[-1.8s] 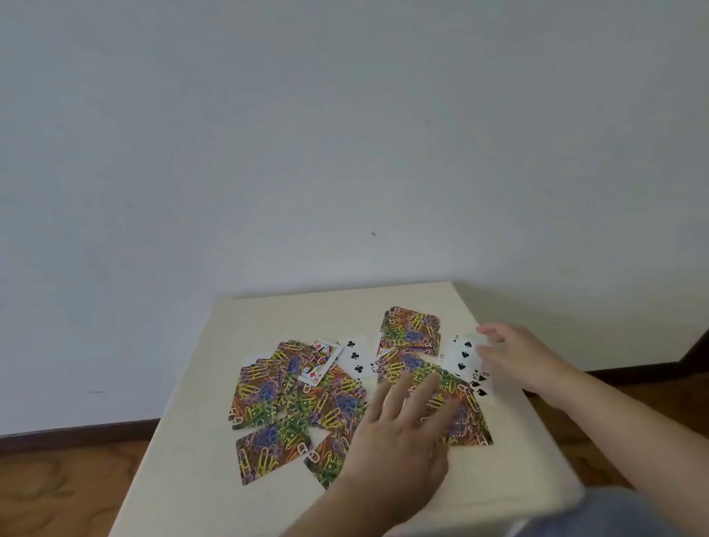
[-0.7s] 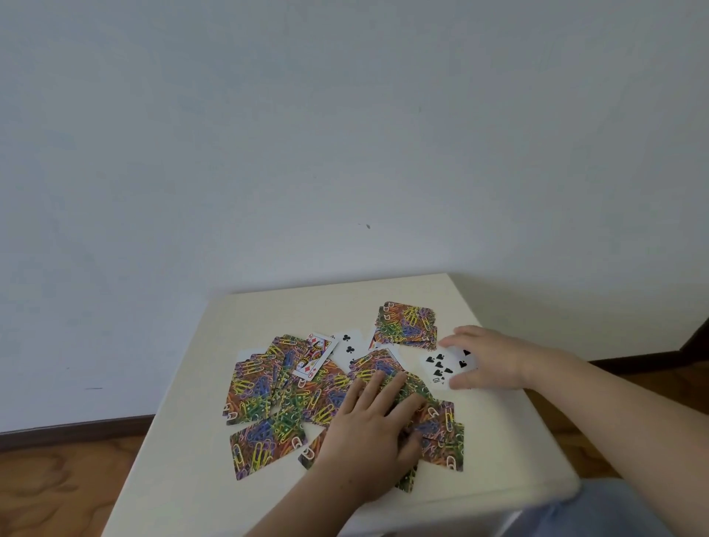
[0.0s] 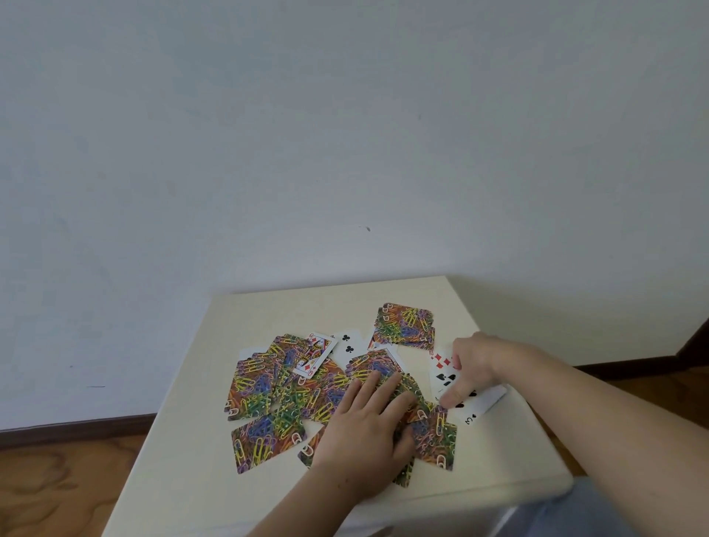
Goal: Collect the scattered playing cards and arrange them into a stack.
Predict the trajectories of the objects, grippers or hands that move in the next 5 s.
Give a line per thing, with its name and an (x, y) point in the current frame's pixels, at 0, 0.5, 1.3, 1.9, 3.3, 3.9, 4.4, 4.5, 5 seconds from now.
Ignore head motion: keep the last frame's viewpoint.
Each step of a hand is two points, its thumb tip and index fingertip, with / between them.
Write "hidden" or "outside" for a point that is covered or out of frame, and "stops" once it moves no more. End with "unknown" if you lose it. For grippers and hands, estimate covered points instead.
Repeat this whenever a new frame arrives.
playing cards with colorful paperclip backs: (343, 393) (343, 398) (337, 408) (338, 406) (332, 405) (340, 403) (349, 411) stops
left hand: (410, 423)/(413, 388) (404, 422)/(413, 391) (300, 372)/(315, 355) (313, 395)/(308, 363) (301, 387)/(264, 339) (320, 406)/(325, 370) (324, 412)/(328, 385) (323, 409)/(326, 386) (321, 407)/(324, 382)
right hand: (438, 408)/(457, 359) (439, 407)/(471, 355) (373, 310)/(366, 301) (337, 362)/(346, 348) (295, 320)/(311, 310) (344, 359)/(324, 330) (340, 379)/(334, 341) stops

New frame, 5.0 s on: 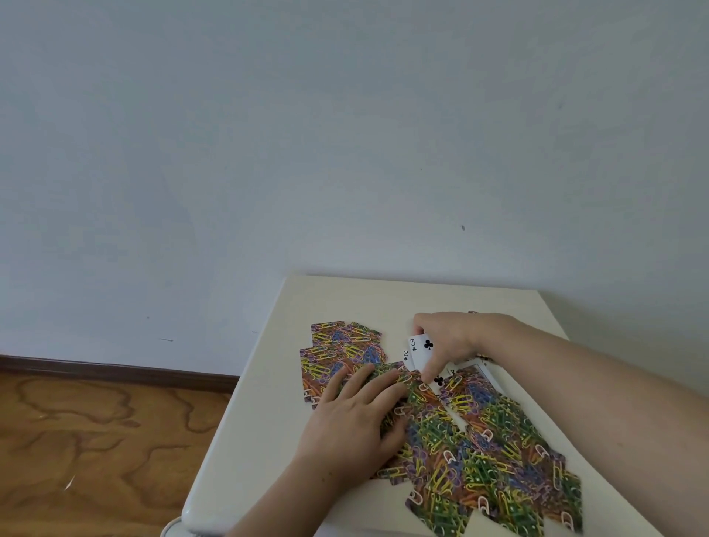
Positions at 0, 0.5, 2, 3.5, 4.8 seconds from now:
left hand: (407, 414)/(407, 386) (406, 413)/(406, 384) (393, 394)/(383, 357) (390, 387)/(385, 353) (376, 390)/(366, 365)
right hand: (422, 383)/(416, 341) (421, 381)/(420, 337) (438, 398)/(408, 361) (474, 353)/(460, 339) (420, 367)/(439, 328)

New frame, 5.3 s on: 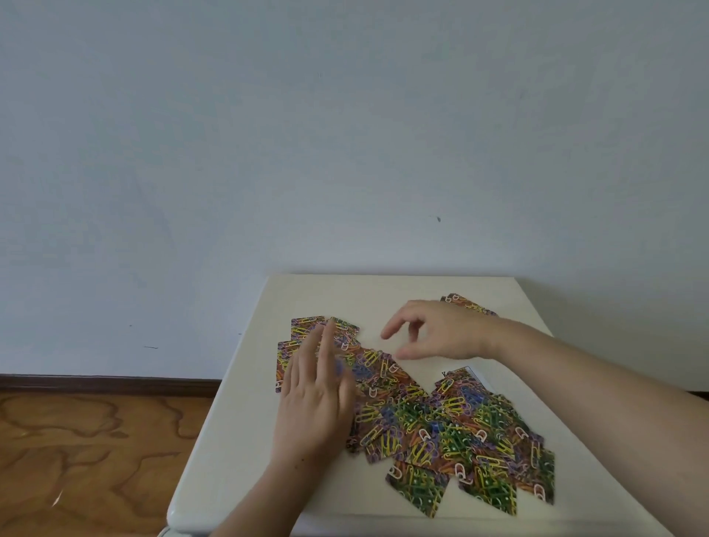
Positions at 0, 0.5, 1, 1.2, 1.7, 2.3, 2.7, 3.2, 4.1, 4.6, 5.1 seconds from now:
playing cards with colorful paperclip backs: (410, 410) (413, 410) (414, 412) (413, 412) (412, 417) (382, 404) (367, 367) (377, 373) (377, 388) (381, 388) (394, 397)
left hand: (343, 370)/(329, 325) (367, 382)/(361, 356) (364, 381)/(356, 357) (364, 381)/(355, 358) (341, 374)/(343, 346) (329, 339)/(323, 319) (357, 370)/(347, 341) (380, 423)/(350, 341) (381, 398)/(362, 342) (403, 452)/(371, 358) (408, 473)/(386, 372)
right hand: (391, 357)/(382, 341) (477, 362)/(478, 351) (447, 364)/(485, 351) (450, 375)/(480, 365) (390, 400)/(388, 360) (415, 464)/(441, 388) (363, 367)/(386, 336) (458, 299)/(459, 301) (372, 346)/(385, 303) (366, 382)/(376, 340) (385, 399)/(384, 377)

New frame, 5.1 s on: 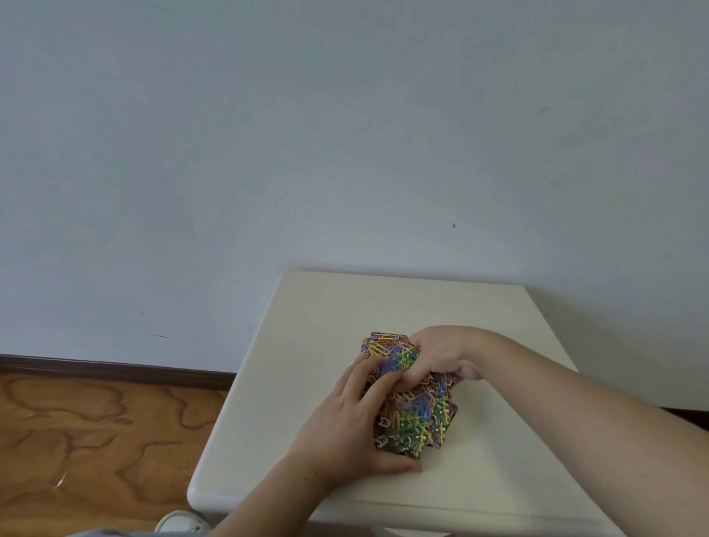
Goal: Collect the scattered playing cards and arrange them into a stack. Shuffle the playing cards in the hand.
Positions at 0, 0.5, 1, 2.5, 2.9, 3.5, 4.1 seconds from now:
playing cards with colorful paperclip backs: (408, 393) (417, 394) (398, 342) (309, 315) (301, 318) (359, 338) (390, 338)
left hand: (422, 465)/(401, 368) (397, 418)/(395, 342) (401, 354)/(400, 339) (323, 319)/(305, 312) (315, 322)/(298, 317) (340, 309)/(383, 326) (393, 355)/(393, 340)
right hand: (399, 394)/(397, 374) (422, 380)/(407, 383) (406, 334)/(391, 356) (335, 434)/(376, 381) (348, 430)/(367, 394) (376, 358)/(368, 314) (401, 367)/(405, 341)

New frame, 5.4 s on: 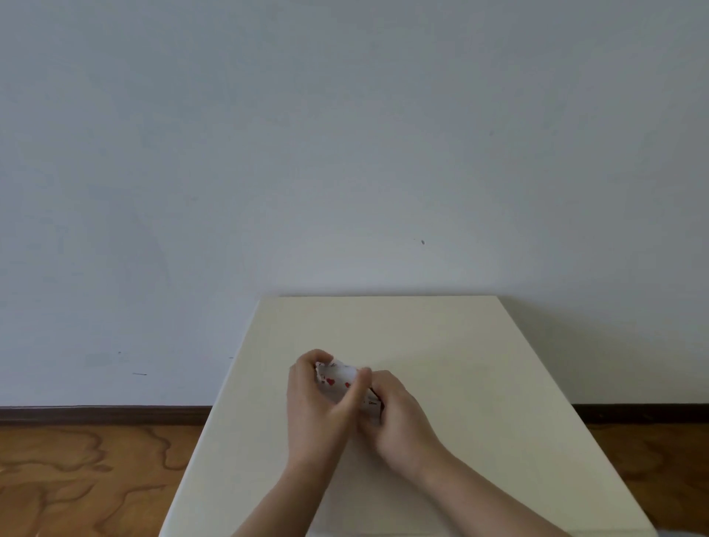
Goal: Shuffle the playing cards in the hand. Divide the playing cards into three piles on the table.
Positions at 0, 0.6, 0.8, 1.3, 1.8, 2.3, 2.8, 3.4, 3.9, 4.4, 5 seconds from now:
playing cards with colorful paperclip backs: (346, 387) (341, 388) (353, 384) (362, 384) (364, 383) (357, 390) (380, 393) (378, 387) (334, 346) (344, 353) (323, 334)
left hand: (366, 374)/(339, 355) (320, 347)/(309, 335) (373, 371)/(342, 355) (357, 358)/(339, 349) (376, 362)/(353, 356) (333, 350)/(321, 351) (361, 364)/(371, 356) (363, 360)/(349, 339) (310, 315)/(325, 304) (230, 322)/(252, 313) (297, 293)/(322, 280)
right hand: (353, 409)/(343, 383) (356, 411)/(349, 371) (370, 405)/(355, 371) (379, 407)/(375, 359) (374, 406)/(370, 363) (376, 408)/(364, 365) (389, 387)/(379, 374) (385, 396)/(372, 377) (330, 373)/(366, 360) (355, 403)/(370, 345) (319, 374)/(340, 323)

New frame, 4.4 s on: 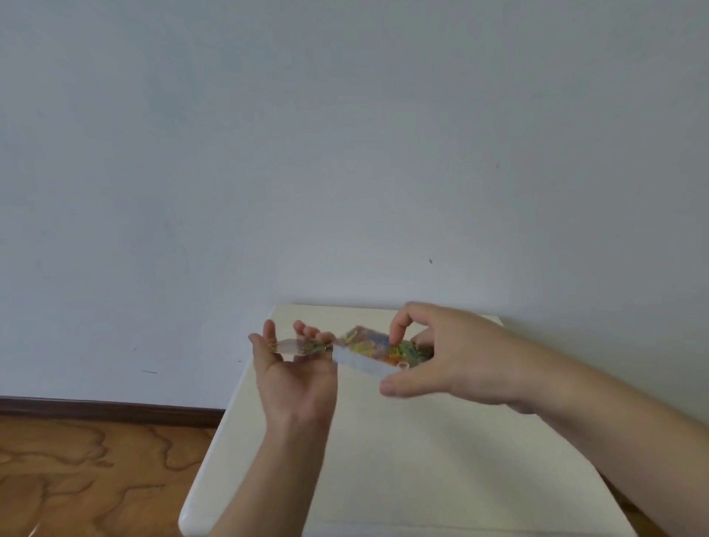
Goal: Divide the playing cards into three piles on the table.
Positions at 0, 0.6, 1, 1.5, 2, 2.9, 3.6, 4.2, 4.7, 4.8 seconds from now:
playing cards with colorful paperclip backs: (363, 351) (348, 333) (350, 338) (344, 345) (330, 331) (330, 339) (328, 341) (332, 333) (324, 333) (332, 336)
left hand: (261, 320)/(280, 314) (327, 295)/(346, 287) (313, 293)/(343, 286) (331, 304)/(352, 294) (292, 292)/(328, 300) (281, 304)/(305, 294) (279, 307)/(298, 301) (308, 301)/(328, 294) (296, 307)/(323, 294) (303, 303)/(345, 295)
right hand: (377, 389)/(389, 343) (346, 365)/(363, 324) (348, 357)/(364, 320) (336, 370)/(348, 339) (367, 288)/(352, 307) (338, 374)/(363, 339) (363, 347)/(372, 331) (330, 360)/(340, 328) (299, 348)/(320, 329) (356, 303)/(349, 306)

